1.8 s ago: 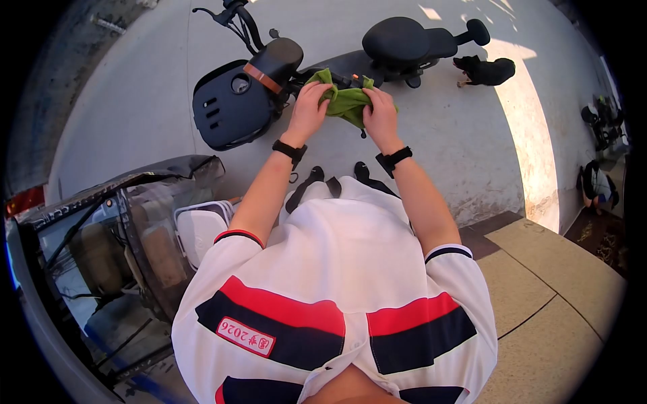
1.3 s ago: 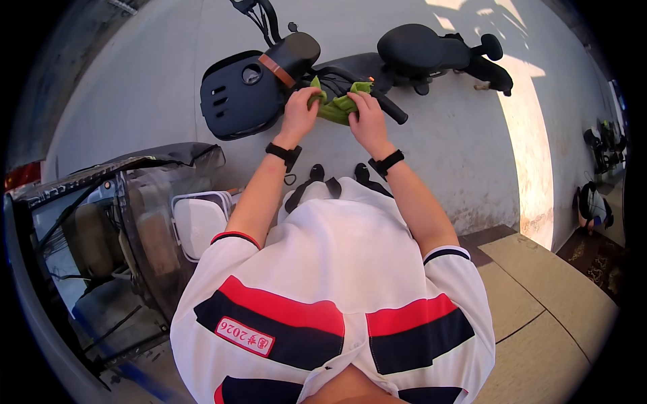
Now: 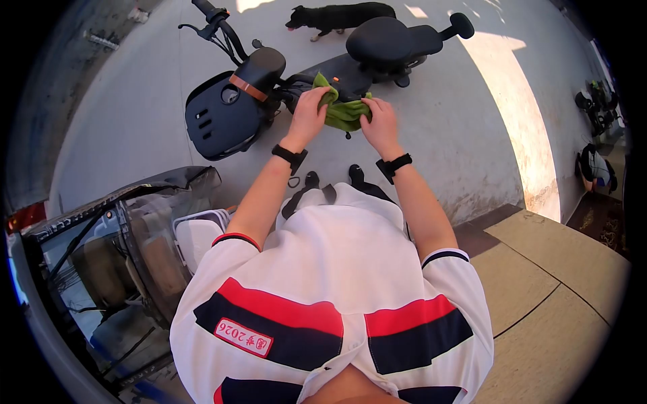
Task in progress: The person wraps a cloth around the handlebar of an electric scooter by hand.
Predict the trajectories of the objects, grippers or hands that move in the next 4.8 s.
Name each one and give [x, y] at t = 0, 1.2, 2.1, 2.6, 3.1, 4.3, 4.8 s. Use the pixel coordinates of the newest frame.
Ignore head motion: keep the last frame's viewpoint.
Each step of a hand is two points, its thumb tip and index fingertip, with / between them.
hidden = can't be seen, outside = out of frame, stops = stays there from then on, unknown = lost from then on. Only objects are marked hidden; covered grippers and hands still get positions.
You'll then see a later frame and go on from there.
green cloth: [344, 112] [342, 113] [342, 112] [331, 108] [332, 107] [328, 109] [337, 109]
left hand: [325, 106]/[328, 88] [323, 110]/[325, 93] [320, 109]/[324, 94] [309, 105]/[312, 88] [302, 101]/[304, 86] [307, 104]/[311, 88] [312, 102]/[315, 87]
right hand: [367, 115]/[364, 100] [366, 112]/[363, 99] [369, 112]/[368, 99] [353, 107]/[347, 91] [362, 107]/[360, 95] [353, 106]/[346, 90] [369, 108]/[364, 94]

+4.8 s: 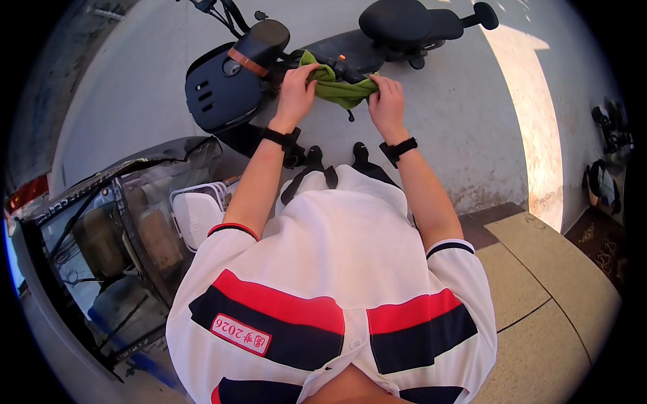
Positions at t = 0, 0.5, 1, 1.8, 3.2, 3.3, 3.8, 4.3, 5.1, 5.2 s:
green cloth: [341, 90] [325, 89] [346, 92] [335, 77] [339, 79] [341, 79] [323, 73] [333, 76] stops
left hand: [315, 81]/[318, 65] [297, 86]/[300, 70] [317, 79]/[322, 65] [316, 57]/[317, 47] [314, 71]/[320, 64] [319, 72]/[324, 65] [304, 73]/[306, 56] [317, 76]/[323, 64] [312, 74]/[316, 63] [312, 73]/[316, 63]
right hand: [376, 91]/[371, 77] [357, 93]/[351, 74] [380, 96]/[375, 80] [355, 84]/[350, 68] [369, 88]/[364, 76] [372, 88]/[367, 77] [350, 84]/[344, 65] [361, 86]/[354, 69] [360, 86]/[361, 70] [359, 86]/[360, 70]

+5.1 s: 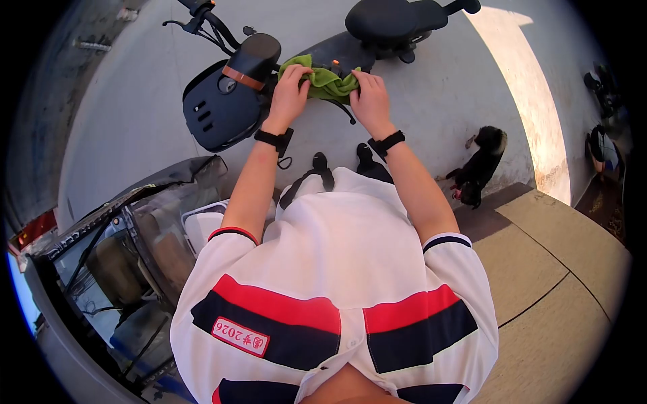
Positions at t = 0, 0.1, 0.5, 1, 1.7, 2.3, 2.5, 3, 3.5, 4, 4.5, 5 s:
green cloth: [327, 84] [327, 84] [321, 82] [312, 81] [310, 81] [308, 80] [322, 86] [330, 93] [331, 89] [326, 85] [317, 83] [288, 71]
left hand: [308, 82]/[310, 71] [308, 81]/[310, 71] [302, 79]/[304, 68] [293, 75]/[295, 65] [287, 78]/[288, 67] [282, 74]/[284, 65] [299, 78]/[302, 69] [314, 83]/[319, 76] [314, 80]/[318, 72] [303, 70]/[309, 62] [297, 61]/[301, 53] [260, 54]/[263, 46]
right hand: [357, 88]/[355, 72] [356, 89]/[354, 72] [352, 86]/[347, 68] [347, 83]/[340, 64] [350, 82]/[343, 67] [347, 84]/[339, 68] [363, 95]/[356, 77] [358, 99]/[358, 82] [360, 97]/[356, 76] [359, 97]/[355, 79] [350, 89]/[347, 76] [330, 88]/[328, 71]

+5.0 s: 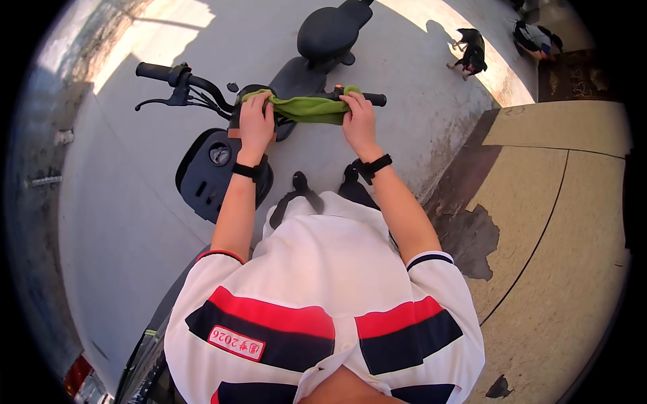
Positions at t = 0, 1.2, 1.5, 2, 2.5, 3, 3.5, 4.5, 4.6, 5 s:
green cloth: [306, 109] [346, 115] [342, 111] [345, 111] [343, 108] [330, 112] [345, 118] [344, 112] [333, 111] [281, 119]
left hand: [270, 103]/[269, 94] [324, 104]/[329, 92] [318, 105]/[318, 93] [327, 99]/[328, 91] [325, 100]/[324, 92] [309, 111]/[308, 104] [320, 112]/[315, 108] [313, 108]/[308, 105] [302, 106]/[296, 102] [237, 117]/[231, 115]
right hand: [349, 111]/[342, 96] [380, 121]/[382, 109] [372, 98]/[373, 85] [371, 98]/[367, 90] [371, 99]/[369, 90] [357, 106]/[355, 94] [374, 119]/[377, 108] [379, 103]/[380, 93] [370, 95]/[370, 85] [310, 101]/[305, 93]

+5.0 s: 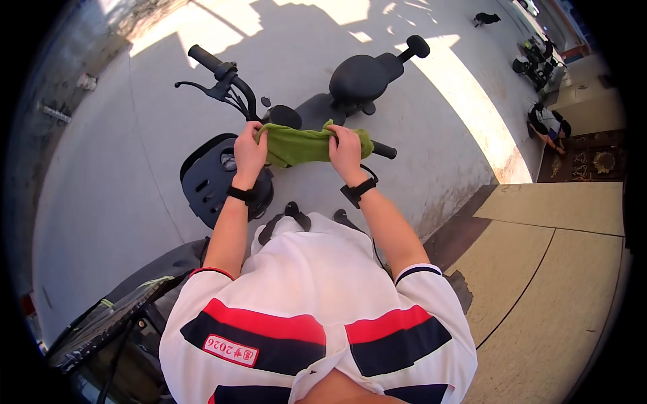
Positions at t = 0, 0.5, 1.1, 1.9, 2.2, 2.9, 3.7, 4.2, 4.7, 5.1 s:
green cloth: [302, 144] [283, 142] [299, 141] [299, 147] [311, 143] [300, 146] [321, 142] [294, 145] [329, 145] [349, 153]
left hand: [265, 129]/[260, 125] [242, 124]/[238, 121] [273, 137]/[272, 130] [259, 143]/[257, 134] [293, 148]/[299, 134] [268, 147]/[261, 135] [282, 147]/[279, 141] [259, 143]/[254, 140] [296, 140]/[294, 135] [319, 147]/[317, 143]
right hand: [332, 136]/[330, 128] [315, 135]/[313, 127] [330, 139]/[328, 131] [340, 142]/[337, 134] [353, 142]/[349, 132] [334, 146]/[332, 138] [350, 144]/[353, 131] [319, 139]/[318, 131] [374, 143]/[376, 138] [389, 150]/[392, 144]

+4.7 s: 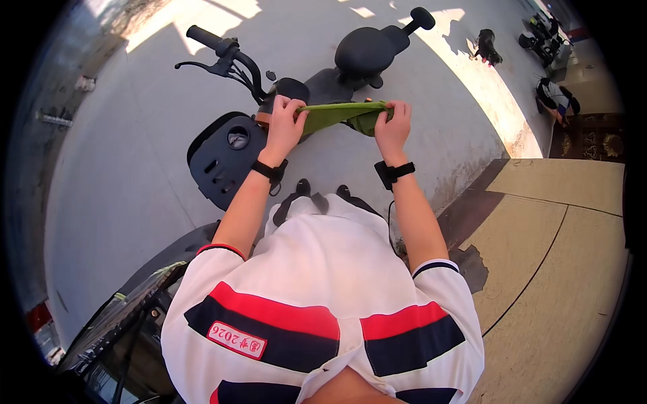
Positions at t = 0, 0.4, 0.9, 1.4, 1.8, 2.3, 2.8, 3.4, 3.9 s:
green cloth: [340, 114] [361, 122] [366, 121] [370, 122] [358, 120] [371, 131] [343, 134] [367, 138] [351, 137]
left hand: [305, 110]/[302, 105] [329, 116]/[327, 112] [351, 113]/[353, 101] [354, 115]/[356, 102] [337, 121]/[339, 108] [347, 124]/[349, 114] [316, 122]/[313, 116] [341, 129]/[342, 121] [311, 141]/[306, 138]
right hand: [386, 111]/[388, 105] [402, 118]/[405, 112] [388, 120]/[389, 109] [395, 117]/[394, 111] [383, 121]/[380, 114] [397, 140]/[397, 134] [377, 136]/[376, 128] [395, 142]/[396, 135] [382, 130]/[385, 120]

